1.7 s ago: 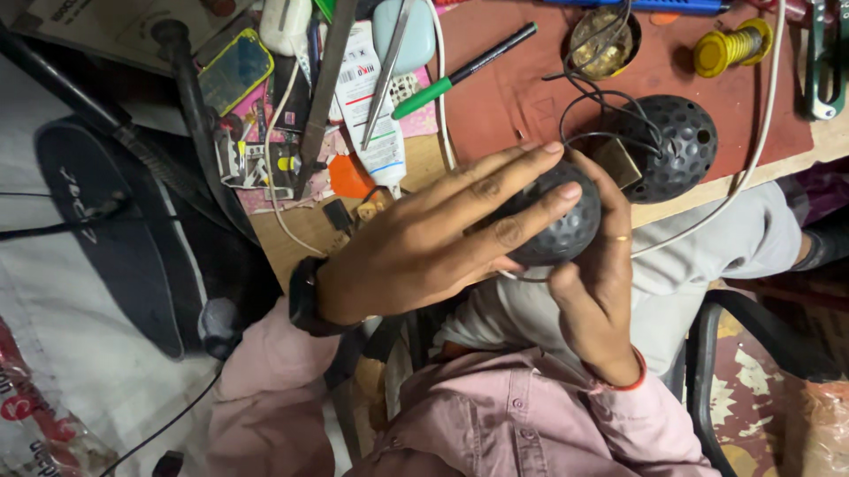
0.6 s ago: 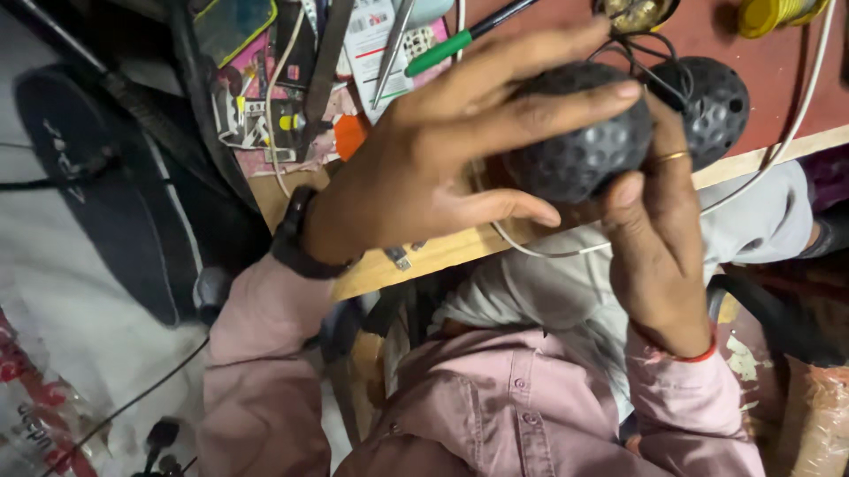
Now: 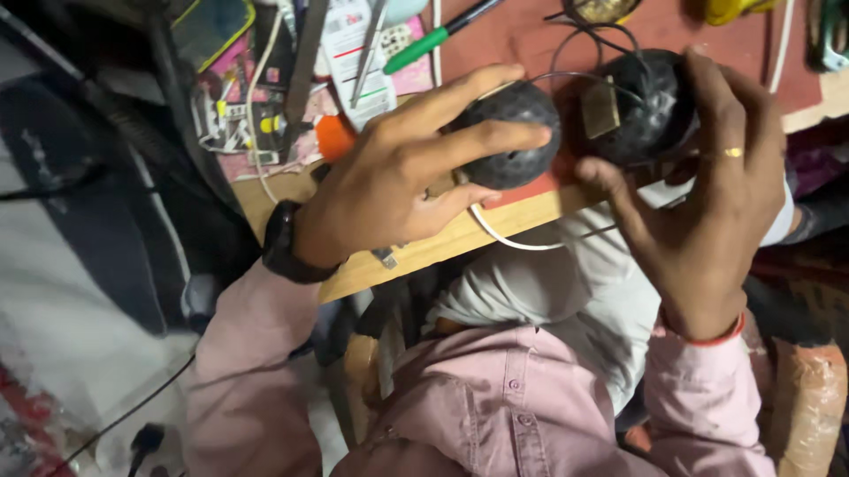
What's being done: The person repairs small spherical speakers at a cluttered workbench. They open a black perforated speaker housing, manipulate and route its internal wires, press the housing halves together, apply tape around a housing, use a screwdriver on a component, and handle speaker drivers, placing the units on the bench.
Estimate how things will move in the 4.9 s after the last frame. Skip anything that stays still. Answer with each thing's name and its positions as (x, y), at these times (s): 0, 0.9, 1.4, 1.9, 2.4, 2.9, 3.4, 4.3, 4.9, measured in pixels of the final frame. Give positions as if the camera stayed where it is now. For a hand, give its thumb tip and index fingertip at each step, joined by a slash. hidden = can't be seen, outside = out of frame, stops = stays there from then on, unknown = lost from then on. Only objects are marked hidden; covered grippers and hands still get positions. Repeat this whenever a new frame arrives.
black dimpled spherical speaker: (508, 135) (531, 172) (533, 172) (531, 144) (522, 141) (522, 150) (520, 150) (498, 140) (495, 136)
black dimpled spherical speaker: (639, 107) (634, 78) stops
red screwdriver with white cap: hidden hidden hidden hidden hidden (682, 269) (591, 245) (542, 192) (545, 200)
left hand: (509, 201)/(541, 138) (510, 217)/(542, 158) (521, 220)/(546, 166) (536, 202)/(531, 95) (534, 200)/(527, 83) (533, 209)/(536, 112) (526, 211)/(529, 115) (539, 207)/(497, 101) (527, 198)/(492, 91)
right hand: (582, 171)/(700, 75) (549, 213)/(592, 160) (556, 213)/(598, 165) (799, 42)/(829, 23) outside (665, 280)/(668, 260) (581, 247)/(604, 196) (562, 220)/(615, 212) (530, 209)/(568, 180)

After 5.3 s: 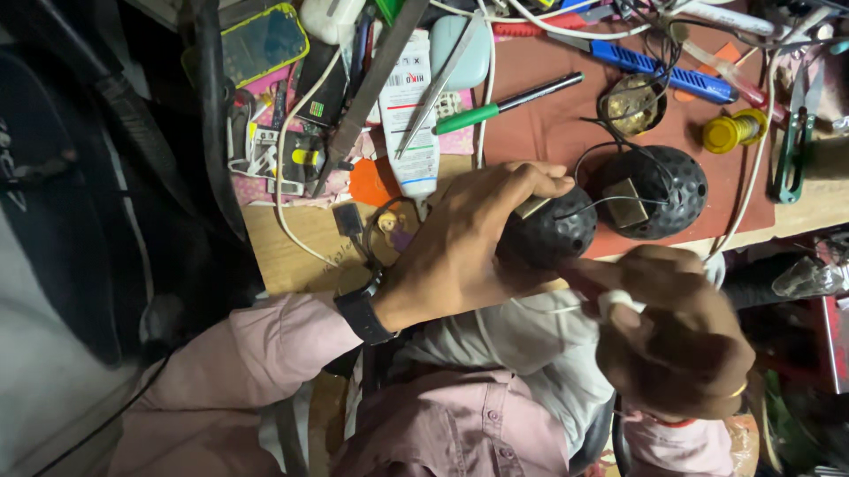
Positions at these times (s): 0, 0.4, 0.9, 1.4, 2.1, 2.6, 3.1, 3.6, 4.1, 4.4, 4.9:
black dimpled spherical speaker: (548, 225) (550, 225) (553, 224) (556, 223) (456, 214) (532, 228) (542, 228) (550, 227) (558, 230) (554, 239) (546, 242)
red screwdriver with white cap: (590, 288) (584, 278) (587, 286) (589, 292) outside hidden hidden hidden (784, 347) (703, 337) (658, 332)
left hand: (560, 284)/(560, 183) (559, 276)/(560, 181) (560, 284)/(563, 185) (559, 285)/(565, 187) (463, 240)/(473, 176) (523, 270)/(538, 194) (539, 268)/(548, 190) (547, 267)/(565, 180) (553, 279)/(583, 197) (533, 282)/(577, 211) (531, 285)/(566, 211)
right hand: (586, 302)/(644, 313) (588, 295)/(600, 303) (566, 309)/(617, 307) (567, 292)/(617, 301) outside outside outside outside (846, 368)/(783, 333) (671, 331)/(720, 320) (659, 330)/(678, 310)

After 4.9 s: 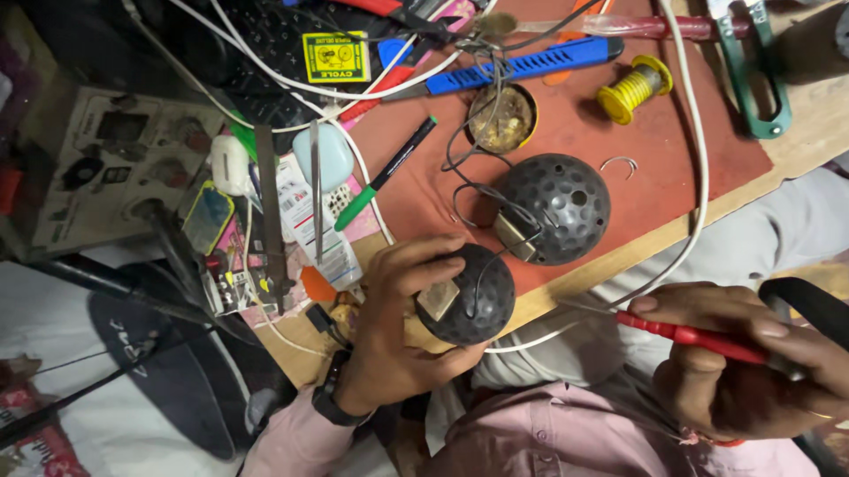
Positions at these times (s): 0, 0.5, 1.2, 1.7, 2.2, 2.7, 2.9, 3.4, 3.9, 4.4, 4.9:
black dimpled spherical speaker: (466, 294) (472, 297) (472, 287) (413, 270) (398, 266) (420, 282) (427, 286) (425, 280) (428, 281) (424, 279) (418, 277)
red screwdriver with white cap: (690, 337) (685, 335) (700, 325) (556, 352) (464, 288) (549, 351) (600, 377) (497, 303) (447, 256) (464, 245) (490, 223)
left hand: (482, 335)/(454, 266) (483, 339)/(456, 271) (486, 332)/(456, 264) (447, 320)/(375, 238) (422, 314)/(349, 228) (437, 323)/(387, 249) (442, 321)/(403, 265) (451, 319)/(392, 258) (452, 318)/(390, 258) (451, 317)/(388, 260) (442, 319)/(414, 245)
right hand: (693, 334)/(712, 300) (669, 330)/(650, 294) (672, 324)/(667, 282) (551, 327)/(513, 255) (488, 283)/(482, 260) (547, 309)/(533, 282) (559, 300)/(553, 301) (454, 302)/(440, 208) (451, 261)/(410, 156) (453, 252)/(397, 148) (476, 251)/(409, 170)

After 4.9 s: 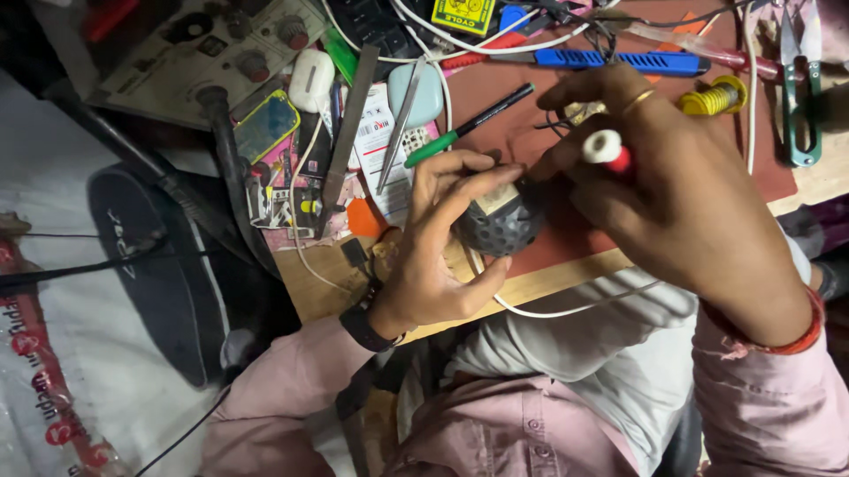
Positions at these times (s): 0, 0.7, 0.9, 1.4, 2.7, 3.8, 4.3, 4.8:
red screwdriver with white cap: (613, 156) (669, 211) (626, 212) (566, 195) (575, 203) (570, 199) (574, 194) (579, 195)
right hand: (585, 183)/(558, 97) (625, 194)/(695, 169) (598, 209)/(666, 156) (589, 205)/(600, 185) (592, 247)/(646, 228) (564, 215)/(636, 221) (570, 205)/(639, 212) (567, 198)/(648, 217)

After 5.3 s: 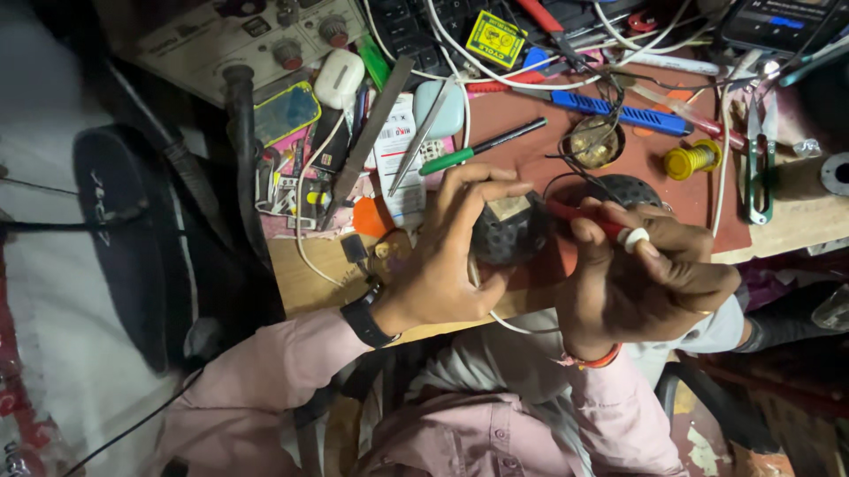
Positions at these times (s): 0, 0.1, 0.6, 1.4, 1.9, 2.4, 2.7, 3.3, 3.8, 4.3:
black dimpled spherical speaker: (509, 227) (511, 228) (506, 229) (507, 214) (507, 223) (496, 217) (495, 216) (481, 208) (498, 187) (516, 184)
black dimpled spherical speaker: (621, 199) (621, 199) (621, 199) (659, 224) (598, 239) (596, 249) (604, 237) (588, 210) (588, 221) (634, 182)
red screwdriver with white cap: (593, 221) (597, 219) (723, 229) (721, 215) (643, 247) (653, 288) (663, 266) (621, 242) (625, 251) (685, 211)
left hand: (500, 265)/(521, 186) (506, 269)/(519, 187) (513, 236)/(507, 164) (497, 212)/(511, 178) (501, 233)/(508, 178) (495, 255)/(506, 172) (487, 261)/(502, 169) (493, 245)/(482, 160) (506, 231)/(498, 137) (513, 229)/(519, 130)
right hand: (591, 218)/(659, 245) (628, 219)/(695, 247) (642, 259)/(709, 187) (630, 240)/(675, 170) (570, 283)/(634, 197) (588, 296)/(620, 201) (588, 294)/(636, 183) (580, 264)/(644, 169) (584, 282)/(638, 176) (636, 236)/(673, 156)

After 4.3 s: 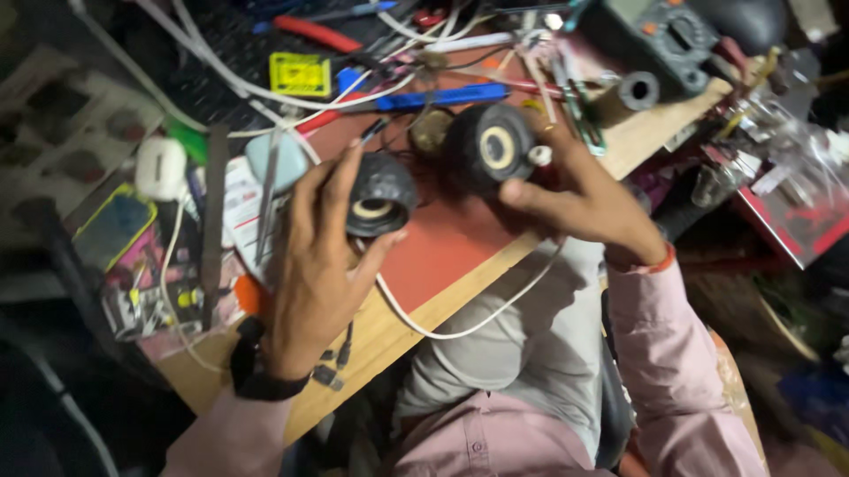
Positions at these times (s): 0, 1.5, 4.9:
black dimpled spherical speaker: (490, 148) (480, 188) hidden
red screwdriver with white cap: (539, 158) (553, 200) hidden
right hand: (507, 196)/(511, 113) (506, 236)/(498, 125) (538, 292)/(491, 278)

